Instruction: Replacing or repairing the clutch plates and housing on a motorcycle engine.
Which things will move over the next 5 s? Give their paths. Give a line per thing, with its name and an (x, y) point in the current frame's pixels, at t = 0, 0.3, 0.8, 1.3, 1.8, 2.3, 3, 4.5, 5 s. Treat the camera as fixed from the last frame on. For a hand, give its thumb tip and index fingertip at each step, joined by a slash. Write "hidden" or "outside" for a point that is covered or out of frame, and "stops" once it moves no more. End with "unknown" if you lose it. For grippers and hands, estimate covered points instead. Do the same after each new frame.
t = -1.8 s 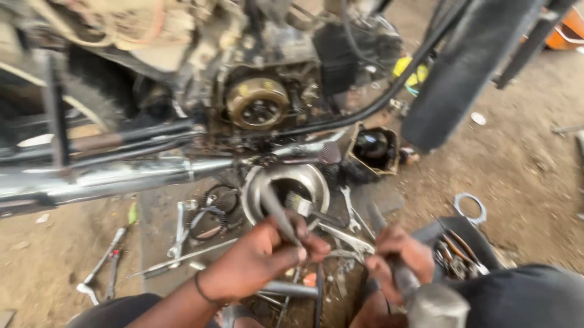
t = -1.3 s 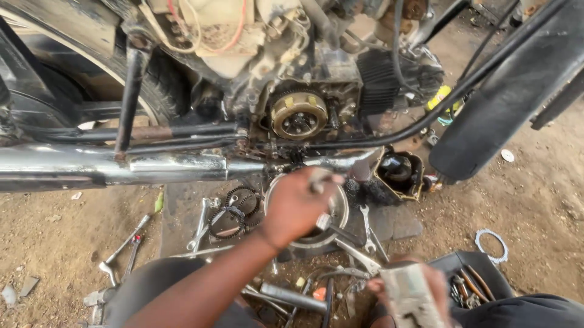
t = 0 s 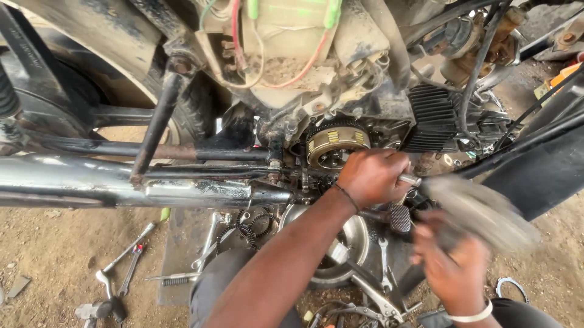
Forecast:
short sledge hammer with steel head: (458, 230) (493, 235) (462, 222) (557, 294) (477, 226) (463, 243) (533, 259) (551, 322) (441, 231)
left hand: (405, 176)/(399, 170) (414, 180)/(403, 167) (410, 184)/(403, 171) (409, 177)/(402, 174) (409, 194)/(403, 186) (413, 169)/(396, 175) (402, 179)/(406, 173) (409, 169)/(406, 169) (398, 183)/(402, 174)
right hand: (431, 230)/(430, 225) (448, 229)/(444, 233) (429, 224)/(428, 214) (502, 280)/(502, 266) (445, 225)/(446, 233) (429, 241)/(432, 247) (482, 256)/(474, 262) (517, 256)/(495, 256) (419, 229)/(416, 247)

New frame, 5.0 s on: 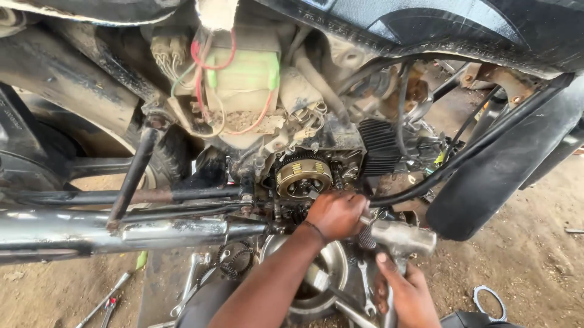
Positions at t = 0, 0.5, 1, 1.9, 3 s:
short sledge hammer with steel head: (400, 257) (401, 272) (508, 294) (401, 302) (400, 287)
left hand: (359, 218)/(361, 209) (368, 217)/(366, 212) (367, 204)/(363, 203) (364, 221)/(361, 213) (364, 213)/(363, 209)
right hand: (381, 257)/(382, 275) (389, 273)/(387, 287) (432, 322)/(422, 311) (389, 306)/(391, 317) (393, 286)/(387, 292)

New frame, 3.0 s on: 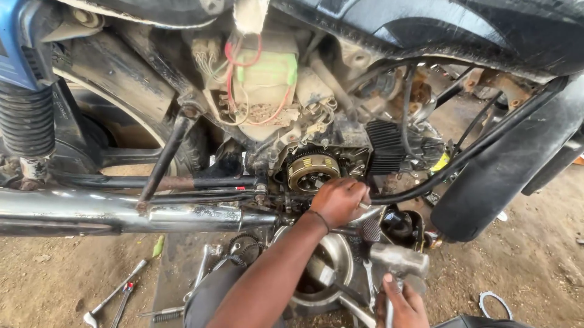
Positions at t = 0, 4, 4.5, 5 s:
steel chisel: (345, 195) (357, 205) (349, 200) (351, 193)
left hand: (364, 205)/(364, 201) (380, 199)/(376, 201) (370, 189)/(358, 197) (378, 187)/(364, 192)

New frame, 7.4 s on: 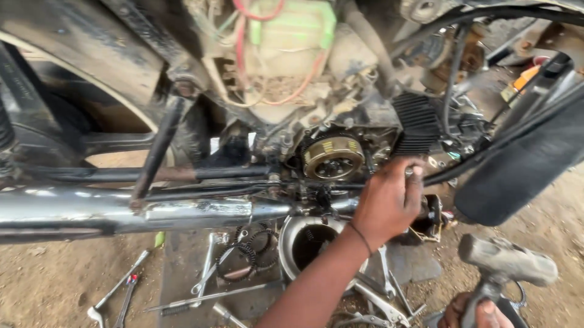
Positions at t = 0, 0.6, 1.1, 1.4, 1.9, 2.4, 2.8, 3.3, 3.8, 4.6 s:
short sledge hammer with steel head: (493, 282) (466, 280) (456, 282) (473, 282) (474, 281) (459, 275) (454, 295) (474, 266) (447, 219) (451, 237)
steel chisel: (406, 175) (382, 186) (386, 192) (425, 212) (384, 185) (378, 179) (382, 174) (380, 167) (379, 172) (384, 175)
left hand: (417, 170)/(419, 166) (385, 189)/(378, 179) (383, 201)/(381, 193) (436, 202)/(438, 183) (422, 196)/(406, 199) (403, 178)/(391, 180) (411, 171)/(402, 176) (413, 162)/(394, 170) (411, 177)/(400, 166) (412, 187)/(402, 176)
right hand: (486, 308)/(467, 308) (462, 305)/(442, 309) (451, 304)/(433, 309) (462, 307)/(444, 309) (463, 300)/(449, 307) (450, 300)/(435, 301) (437, 316)/(434, 313) (446, 276)/(442, 275) (434, 233)/(427, 243) (434, 249)/(427, 255)

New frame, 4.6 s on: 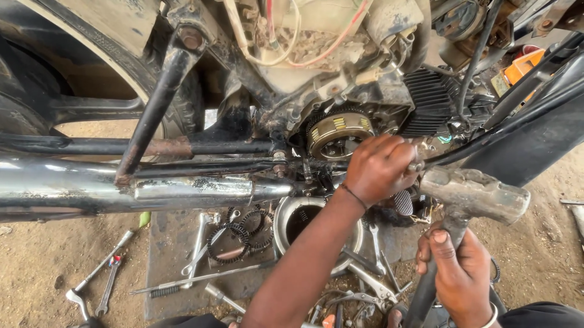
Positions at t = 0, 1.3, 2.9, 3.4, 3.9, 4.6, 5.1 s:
short sledge hammer with steel head: (456, 220) (459, 241) hidden (453, 230) (484, 252) (463, 245) (457, 244)
steel chisel: (388, 158) (410, 191) (391, 154) (406, 183) (393, 167) (395, 160) (387, 155)
left hand: (416, 170)/(409, 158) (442, 177)/(435, 178) (419, 154)/(409, 145) (430, 175)/(423, 179) (416, 149)/(418, 162) (424, 176)/(419, 169) (417, 163)/(418, 154)
right hand: (439, 233)/(429, 239) (446, 255)/(436, 262) unknown

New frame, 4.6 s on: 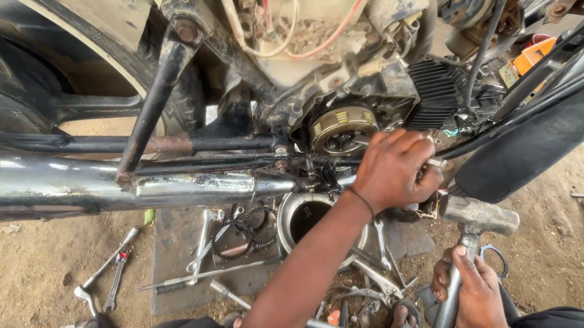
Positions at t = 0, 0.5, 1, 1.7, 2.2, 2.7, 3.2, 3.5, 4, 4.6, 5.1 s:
short sledge hammer with steel head: (470, 239) (464, 238) (466, 201) outside (474, 272) (458, 208) (450, 195) (536, 230) (491, 244) (465, 254) (504, 234)
steel chisel: (400, 153) (392, 148) (389, 149) (406, 159) (390, 153) (388, 154) (380, 148) (396, 152) (421, 163) (386, 150) (395, 147)
left hand: (430, 169)/(424, 162) (423, 156)/(423, 147) (413, 160)/(414, 150) (429, 171)/(433, 161) (412, 157)/(410, 151) (411, 155)/(408, 146) (401, 150)/(400, 137) (415, 153)/(413, 149) (442, 170)/(440, 163) (406, 147)/(406, 141) (415, 149)/(415, 141)
right hand: (460, 250)/(450, 259) (454, 251)/(443, 261) (442, 210)/(444, 217) (538, 227)/(524, 240) (470, 291)/(456, 275) (450, 221)/(435, 220) (444, 207)/(439, 213) (458, 211)/(451, 221) (479, 254)/(475, 263) (452, 259)/(446, 264) (486, 241)/(472, 242)

